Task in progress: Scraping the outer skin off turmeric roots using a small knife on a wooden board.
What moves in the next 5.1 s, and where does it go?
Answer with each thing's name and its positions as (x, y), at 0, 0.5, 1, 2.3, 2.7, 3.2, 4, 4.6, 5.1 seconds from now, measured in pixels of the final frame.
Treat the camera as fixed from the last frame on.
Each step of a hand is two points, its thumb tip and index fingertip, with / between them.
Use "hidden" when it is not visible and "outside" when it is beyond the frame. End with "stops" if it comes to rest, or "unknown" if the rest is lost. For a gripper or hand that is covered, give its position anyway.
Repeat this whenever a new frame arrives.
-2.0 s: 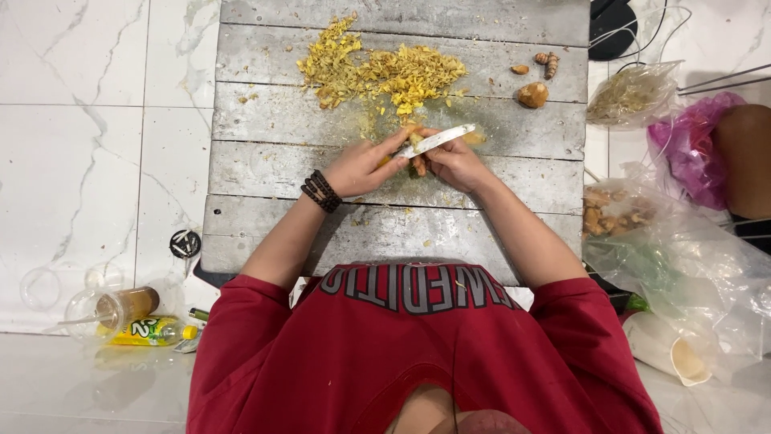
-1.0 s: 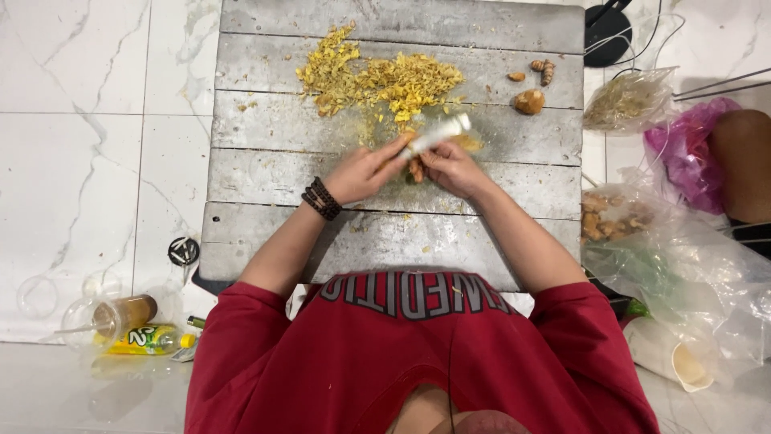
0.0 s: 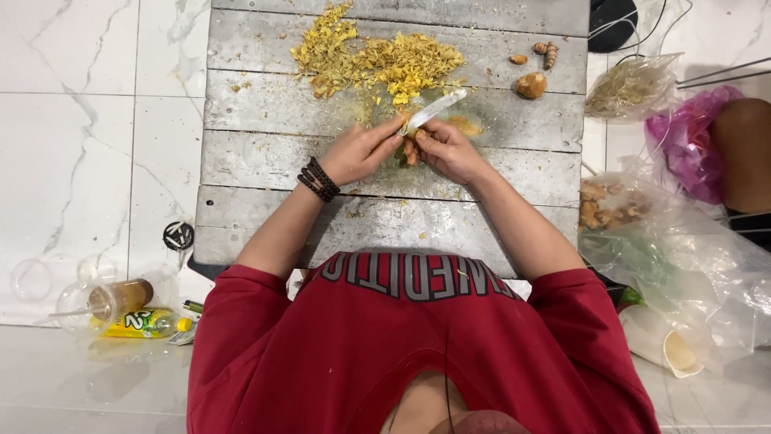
small yellow-handled knife: (423, 116) (423, 129) (426, 122) (431, 123) (429, 126) (429, 128) (429, 131) (425, 120) (420, 115)
right hand: (420, 132)/(411, 127) (419, 131)/(413, 118) (421, 131)/(414, 123) (419, 136)/(414, 123) (421, 141)/(419, 117) (413, 142)/(416, 112) (416, 143)/(421, 115) (411, 145)/(412, 123) (409, 148)/(415, 128)

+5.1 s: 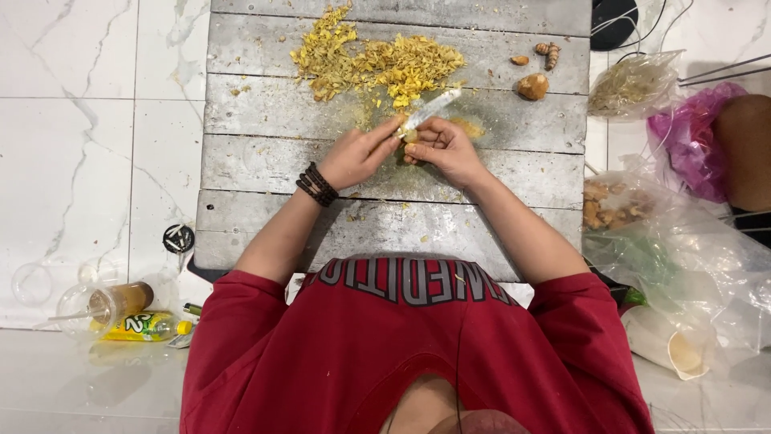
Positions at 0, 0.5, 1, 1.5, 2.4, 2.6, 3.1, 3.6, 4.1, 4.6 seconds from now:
small yellow-handled knife: (419, 117) (423, 133) (421, 118) (424, 122) (417, 109) (424, 122) (430, 138) (426, 132) (426, 126) (423, 123)
partly peeled turmeric root: (411, 136) (412, 136) (413, 137) (412, 137) (422, 127) (420, 130) (427, 124) (418, 134) (419, 141) (418, 143)
left hand: (392, 138)/(403, 119) (401, 151)/(411, 120) (398, 143)/(407, 119) (397, 145)/(406, 121) (399, 139)/(408, 112) (404, 146)/(414, 123) (411, 155)/(414, 123) (402, 148)/(405, 107) (403, 147)/(411, 111) (396, 145)/(406, 113)
right hand: (409, 149)/(415, 129) (410, 149)/(416, 121) (410, 147)/(416, 125) (411, 145)/(416, 125) (420, 135)/(423, 105) (427, 128)/(428, 94) (439, 118)/(431, 108) (428, 134)/(420, 117) (425, 133)/(418, 126) (425, 135)/(419, 134)

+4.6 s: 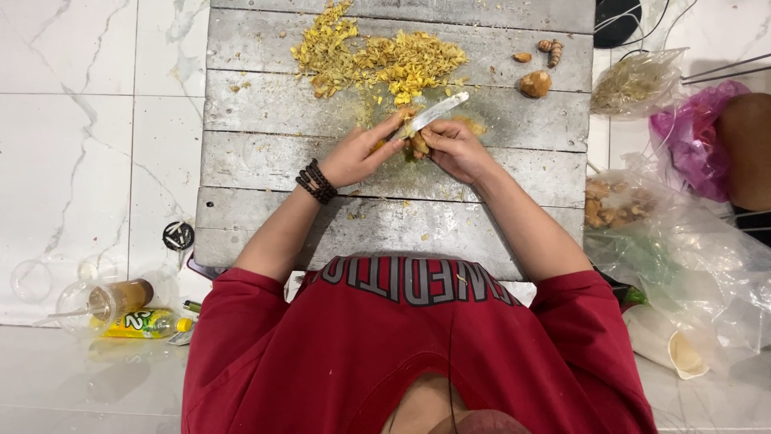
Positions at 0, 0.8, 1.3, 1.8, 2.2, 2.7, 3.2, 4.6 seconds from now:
small yellow-handled knife: (423, 119) (424, 123) (424, 124) (422, 116) (424, 120) (421, 114) (425, 127) (441, 142)
left hand: (396, 142)/(406, 110) (395, 144)/(405, 110) (397, 146)/(407, 111) (394, 138)/(405, 110) (395, 143)/(404, 111) (399, 140)/(410, 113) (401, 147)/(411, 115) (414, 158)/(426, 125)
right hand: (425, 131)/(419, 131) (424, 131)/(417, 125) (422, 132)/(414, 122) (423, 131)/(417, 131) (423, 129)/(415, 122) (422, 131)/(412, 123) (425, 128)/(417, 120) (428, 121)/(418, 115)

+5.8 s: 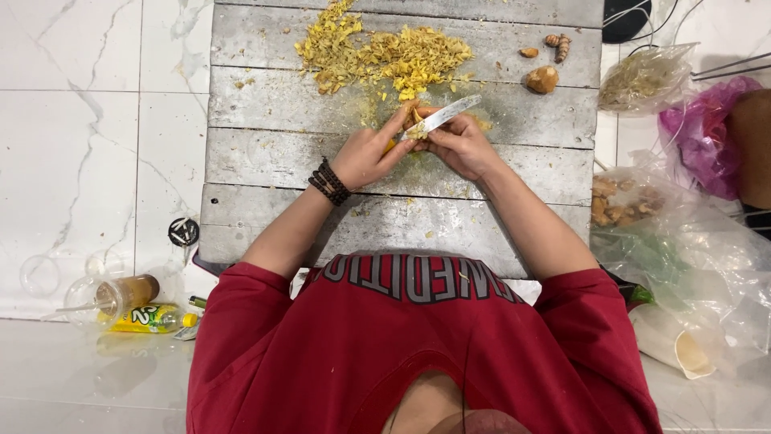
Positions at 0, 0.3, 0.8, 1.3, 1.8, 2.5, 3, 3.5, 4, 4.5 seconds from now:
small yellow-handled knife: (432, 122) (432, 123) (428, 104) (432, 123) (429, 113) (425, 114) (434, 124) (438, 125) (428, 106) (434, 124)

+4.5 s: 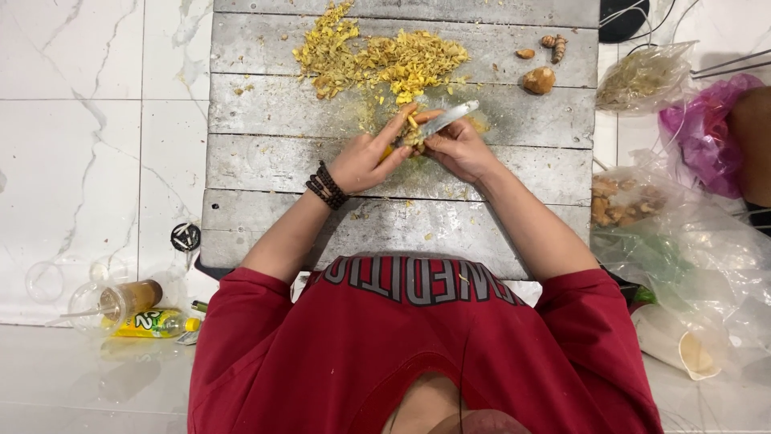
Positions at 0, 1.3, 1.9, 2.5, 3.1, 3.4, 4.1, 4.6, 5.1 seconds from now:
small yellow-handled knife: (431, 127) (427, 115) (425, 109) (426, 112) (424, 114) (413, 92) (400, 89) (402, 90) (424, 117)
left hand: (406, 147)/(413, 107) (402, 139)/(411, 109) (399, 138)/(406, 111) (402, 140)/(409, 112) (402, 138)/(407, 97) (392, 127)/(397, 101) (389, 123)/(384, 126) (387, 125)/(385, 107) (406, 139)/(407, 105)
right hand: (423, 134)/(418, 118) (427, 126)/(417, 116) (430, 124)/(416, 116) (426, 129)/(419, 128) (429, 125)/(416, 114) (429, 127)/(416, 117) (433, 118)/(414, 109) (437, 109)/(420, 109) (429, 129)/(421, 116)

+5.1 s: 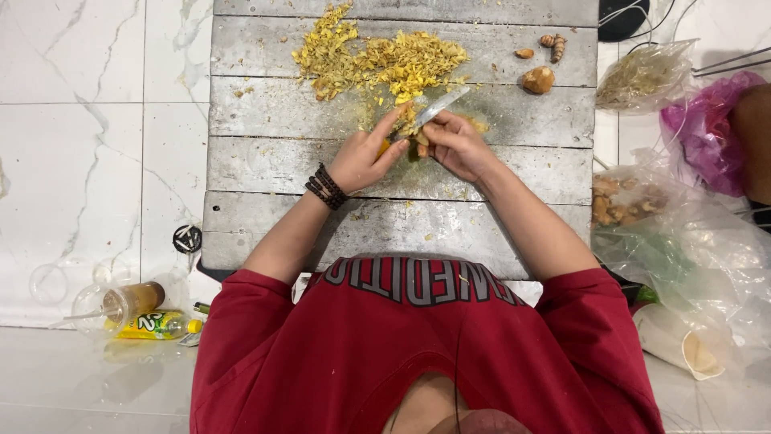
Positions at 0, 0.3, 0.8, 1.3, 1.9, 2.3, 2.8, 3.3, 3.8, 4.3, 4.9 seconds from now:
small yellow-handled knife: (424, 117) (426, 121) (417, 103) (423, 116) (415, 105) (425, 124) (430, 125) (429, 124) (426, 122) (422, 110) (427, 125)

